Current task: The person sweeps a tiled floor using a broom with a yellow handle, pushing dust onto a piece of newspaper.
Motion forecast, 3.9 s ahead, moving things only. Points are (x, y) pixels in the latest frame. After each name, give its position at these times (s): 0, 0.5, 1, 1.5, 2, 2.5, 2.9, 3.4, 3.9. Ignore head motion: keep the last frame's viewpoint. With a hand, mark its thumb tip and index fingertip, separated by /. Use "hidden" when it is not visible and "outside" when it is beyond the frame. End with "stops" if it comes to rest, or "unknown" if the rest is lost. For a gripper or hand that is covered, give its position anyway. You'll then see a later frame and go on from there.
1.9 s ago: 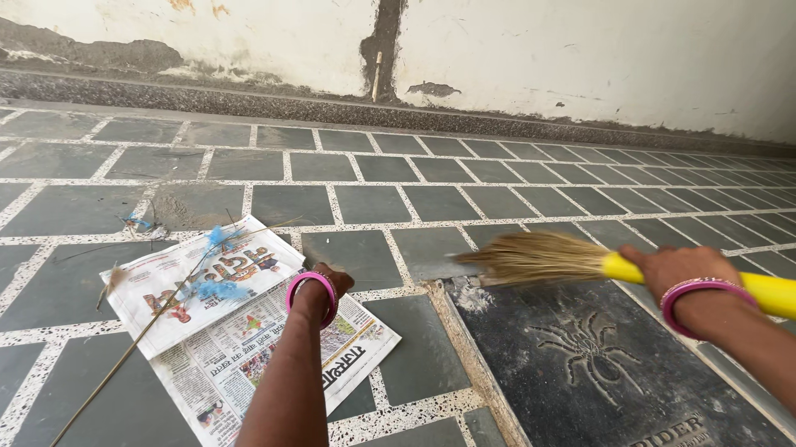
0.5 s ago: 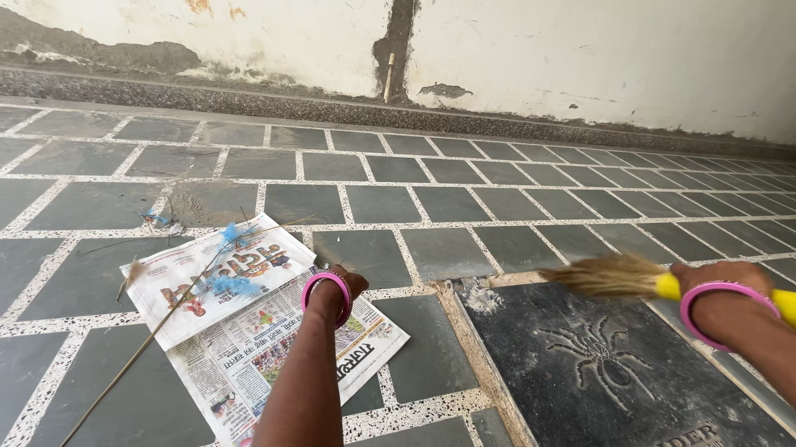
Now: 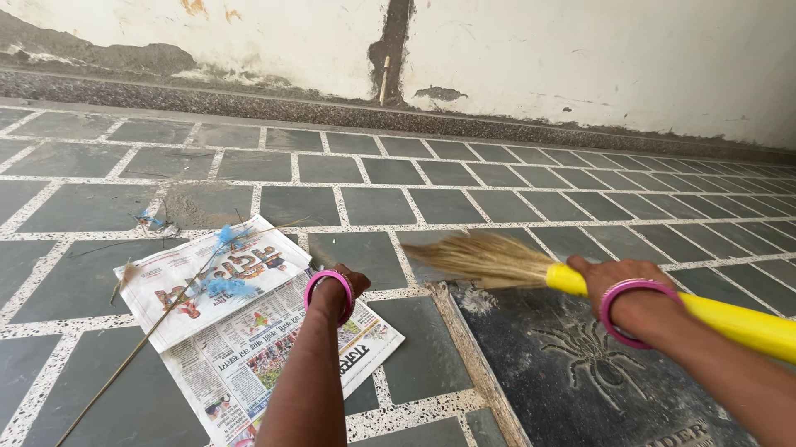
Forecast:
grass broom with yellow handle: (585, 281) (471, 309) (402, 291) (364, 268) (343, 261) (395, 276) (331, 291) (345, 280) (395, 300)
left hand: (363, 309)/(357, 284) (371, 309)/(358, 285) (364, 275)/(343, 275) (349, 245)/(372, 272) (350, 242)/(354, 259) (383, 257)/(378, 271) (325, 278)/(324, 297) (331, 279)/(325, 294) (321, 269)/(314, 282)
right hand: (603, 289)/(575, 266) (472, 335)/(456, 293) (407, 320)/(401, 278) (356, 242)/(354, 254) (347, 323)/(357, 314) (414, 359)/(419, 338) (357, 376)/(368, 333) (356, 346)/(362, 327) (400, 389)/(425, 351)

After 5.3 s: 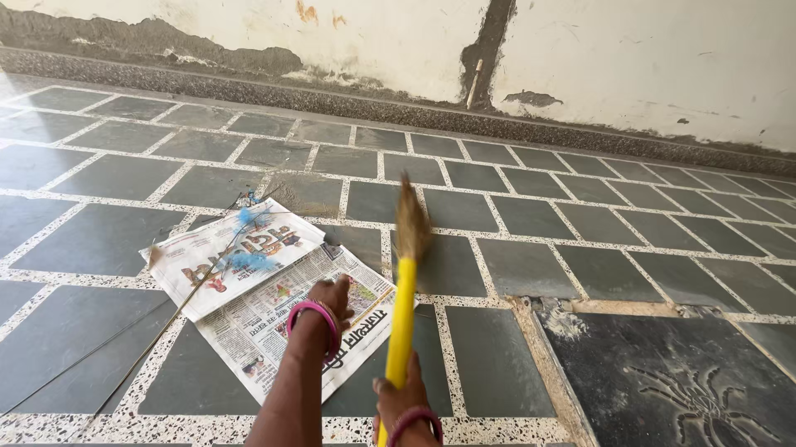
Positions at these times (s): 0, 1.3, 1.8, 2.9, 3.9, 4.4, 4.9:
grass broom with yellow handle: (404, 296) (319, 308) (304, 300) (444, 329) (351, 326) (420, 320) (405, 299)
newspaper: (274, 298) (251, 306) (146, 328) stops
left hand: (342, 276)/(338, 288) (306, 283)/(305, 292) (299, 264)/(300, 273) (346, 262)/(343, 272) (336, 261)/(335, 271) (338, 263)/(336, 273) (345, 259)/(345, 269)
right hand: (378, 381)/(409, 349) (294, 410)/(331, 366) (293, 396)/(322, 355) (400, 421)/(438, 391) (318, 436)/(353, 391) (388, 422)/(422, 384) (387, 389)/(419, 355)

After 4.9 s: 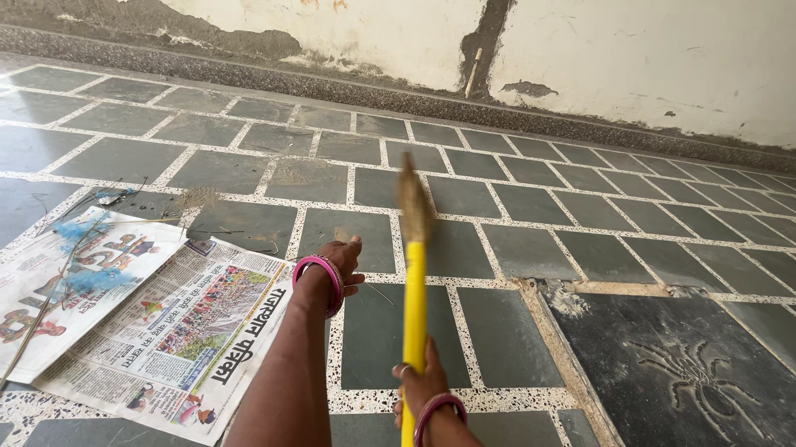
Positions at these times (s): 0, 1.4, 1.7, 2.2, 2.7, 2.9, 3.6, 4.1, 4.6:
grass broom with yellow handle: (415, 283) (407, 259) (414, 262) (397, 238) (434, 242) (400, 232) (396, 220) (416, 221) (360, 197)
left hand: (356, 241)/(353, 253) (388, 241)/(387, 253) (402, 261)/(396, 277) (409, 236)/(388, 235) (430, 279)/(427, 282) (412, 265)/(405, 266) (396, 254)/(395, 256) (419, 253)/(410, 259) (375, 233)/(361, 241)
right hand: (398, 374)/(429, 340) (398, 310)/(400, 301) (398, 311)/(404, 293) (405, 283)/(398, 261) (424, 287)/(421, 283) (410, 282)/(402, 262) (398, 262)/(393, 254) (412, 254)/(407, 256) (388, 265)/(376, 253)

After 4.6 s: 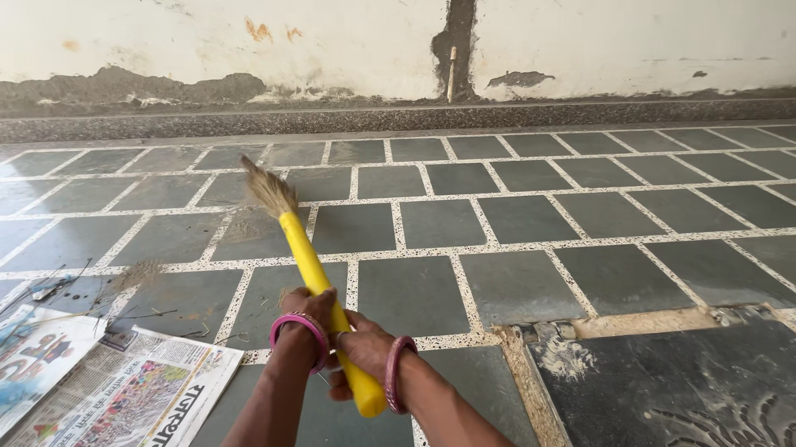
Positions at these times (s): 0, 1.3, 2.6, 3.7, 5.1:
grass broom with yellow handle: (306, 255) (353, 249) (430, 247) (372, 235) (389, 223)
left hand: (334, 289)/(326, 297) (361, 251)/(361, 276) (347, 243)/(350, 266) (353, 240)/(354, 258) (346, 232)/(342, 248)
right hand: (332, 339)/(324, 322) (362, 319)/(360, 314) (410, 308)/(419, 306) (374, 305)/(380, 298) (380, 284)/(386, 278)

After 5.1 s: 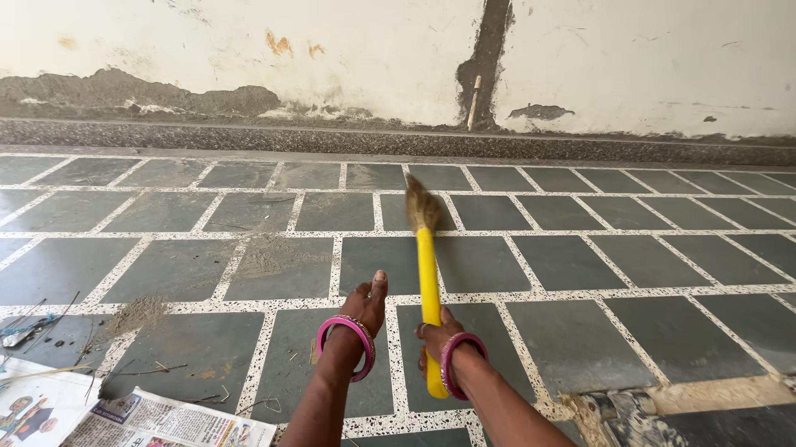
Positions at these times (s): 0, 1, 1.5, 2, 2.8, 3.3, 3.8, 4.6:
grass broom with yellow handle: (428, 263) (388, 257) (483, 261) (411, 256) (401, 245) (426, 245) (392, 233) (388, 225)
left hand: (382, 272)/(370, 287) (395, 269)/(383, 284) (404, 258)/(391, 281) (424, 247)/(414, 272) (398, 236)/(394, 261) (393, 243)/(387, 264) (395, 234)/(392, 256) (372, 237)/(367, 255)
right hand: (419, 332)/(423, 325) (402, 337)/(398, 318) (454, 322)/(463, 313) (428, 328)/(425, 311) (419, 319)/(418, 299) (424, 311)/(428, 303) (407, 303)/(402, 293) (400, 292)/(400, 280)

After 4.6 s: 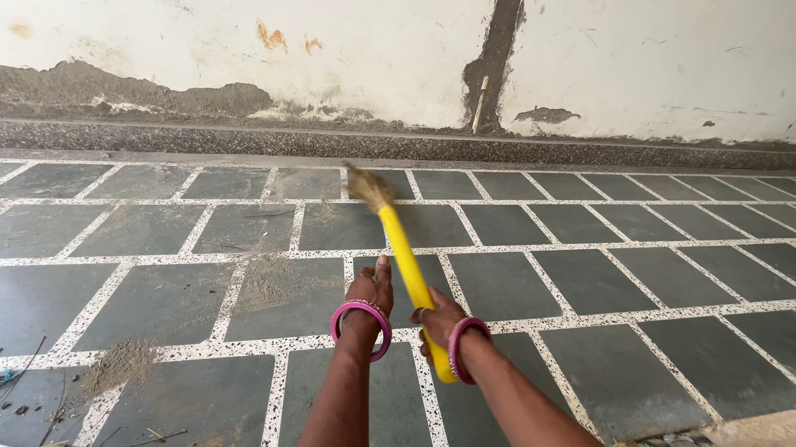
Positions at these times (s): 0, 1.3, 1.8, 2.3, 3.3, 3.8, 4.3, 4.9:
grass broom with yellow handle: (400, 245) (397, 248) (415, 237) (375, 238) (398, 227) (377, 229) (442, 227) (382, 221)
left hand: (383, 256)/(374, 273) (361, 255)/(349, 273) (369, 258)/(357, 270) (363, 262)/(353, 273) (352, 261)/(344, 273) (351, 274)/(342, 286) (349, 275)/(342, 287) (356, 274)/(347, 288)
right hand: (417, 319)/(415, 304) (402, 315)/(404, 306) (405, 292)/(411, 289) (390, 304)/(392, 287) (395, 286)/(402, 269) (380, 288)/(384, 278) (427, 276)/(434, 272) (392, 277)/(394, 267)

